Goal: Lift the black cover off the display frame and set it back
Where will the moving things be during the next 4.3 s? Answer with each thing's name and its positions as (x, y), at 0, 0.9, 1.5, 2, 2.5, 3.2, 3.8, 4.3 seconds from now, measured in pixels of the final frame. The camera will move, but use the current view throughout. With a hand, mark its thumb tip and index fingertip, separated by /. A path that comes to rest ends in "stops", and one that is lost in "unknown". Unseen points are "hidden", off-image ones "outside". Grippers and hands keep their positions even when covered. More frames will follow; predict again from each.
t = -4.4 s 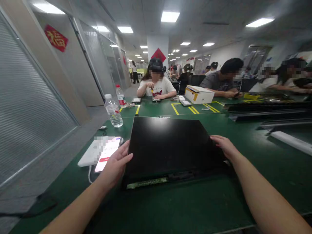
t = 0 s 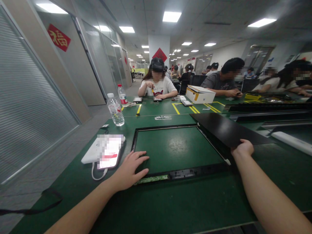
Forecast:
black flat cover panel: (228, 129) (228, 128) (222, 125) (204, 124) (186, 134) (158, 141) (163, 141) (166, 143)
left hand: (146, 170)/(150, 158) (146, 169)/(150, 158) (145, 167)/(150, 157) (138, 153)/(138, 141) (122, 141)/(131, 135) (114, 141)/(119, 131) (123, 144)/(127, 133) (128, 146)/(133, 133)
right hand: (237, 141)/(243, 141) (234, 139)/(241, 139) (233, 133)/(239, 133) (234, 133)/(233, 127) (230, 135)/(222, 130) unknown

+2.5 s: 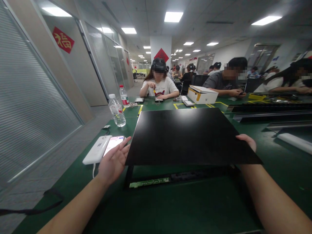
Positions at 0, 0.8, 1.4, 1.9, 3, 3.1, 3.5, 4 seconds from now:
black flat cover panel: (188, 136) (160, 142) (165, 142) (168, 145) (174, 147) stops
left hand: (123, 143)/(132, 136) (115, 143)/(120, 132) (124, 146)/(128, 134) (129, 147)/(134, 135) (137, 152)/(138, 141) (137, 152)/(138, 141) (137, 152)/(138, 142) (138, 153)/(137, 143)

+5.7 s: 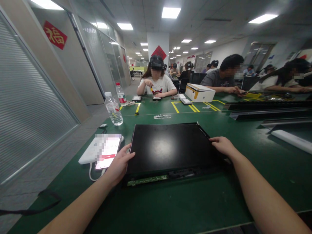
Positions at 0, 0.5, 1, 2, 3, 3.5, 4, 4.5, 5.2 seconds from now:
left hand: (136, 153)/(135, 142) (136, 155)/(136, 144) (137, 155)/(135, 145) (136, 155)/(135, 146) (138, 157)/(137, 149) (139, 172)/(144, 157) (136, 177)/(146, 162) (135, 178)/(148, 167) (135, 176)/(148, 166)

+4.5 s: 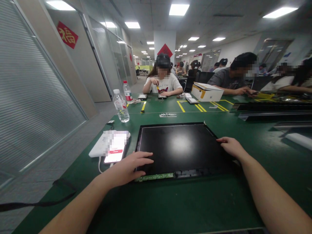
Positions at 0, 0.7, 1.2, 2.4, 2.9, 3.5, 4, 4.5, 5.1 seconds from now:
left hand: (141, 173)/(154, 164) (141, 172)/(154, 163) (141, 160)/(146, 153) (134, 158)/(147, 154) (137, 156)/(145, 148) (137, 157)/(144, 145) (140, 151)/(138, 139) (142, 153)/(138, 141) (143, 151)/(142, 140)

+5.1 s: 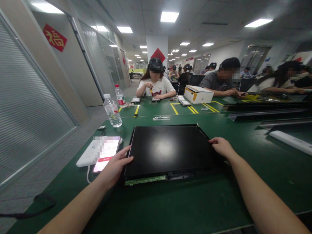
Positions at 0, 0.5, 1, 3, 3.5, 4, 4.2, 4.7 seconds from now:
black flat cover panel: (171, 149) (170, 148) (171, 147) hidden (223, 126) (232, 128) stops
left hand: (135, 157)/(134, 145) (135, 154)/(135, 143) (134, 153)/(133, 141) (136, 154)/(135, 142) (143, 172)/(142, 170) (146, 191)/(151, 163) stops

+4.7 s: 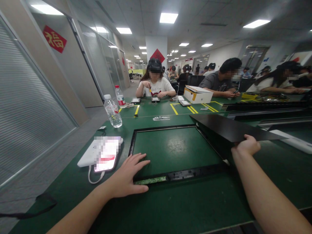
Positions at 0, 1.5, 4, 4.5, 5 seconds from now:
black flat cover panel: (232, 128) (225, 128) (221, 126) (198, 127) (177, 140)
left hand: (146, 190)/(150, 161) (146, 189)/(151, 161) (145, 190)/(150, 162) (135, 152)/(133, 141) (129, 148)/(131, 140)
right hand: (243, 137)/(250, 137) (235, 139)/(244, 140) (231, 133)/(237, 133) (230, 131)/(229, 126) (219, 133)/(215, 129)

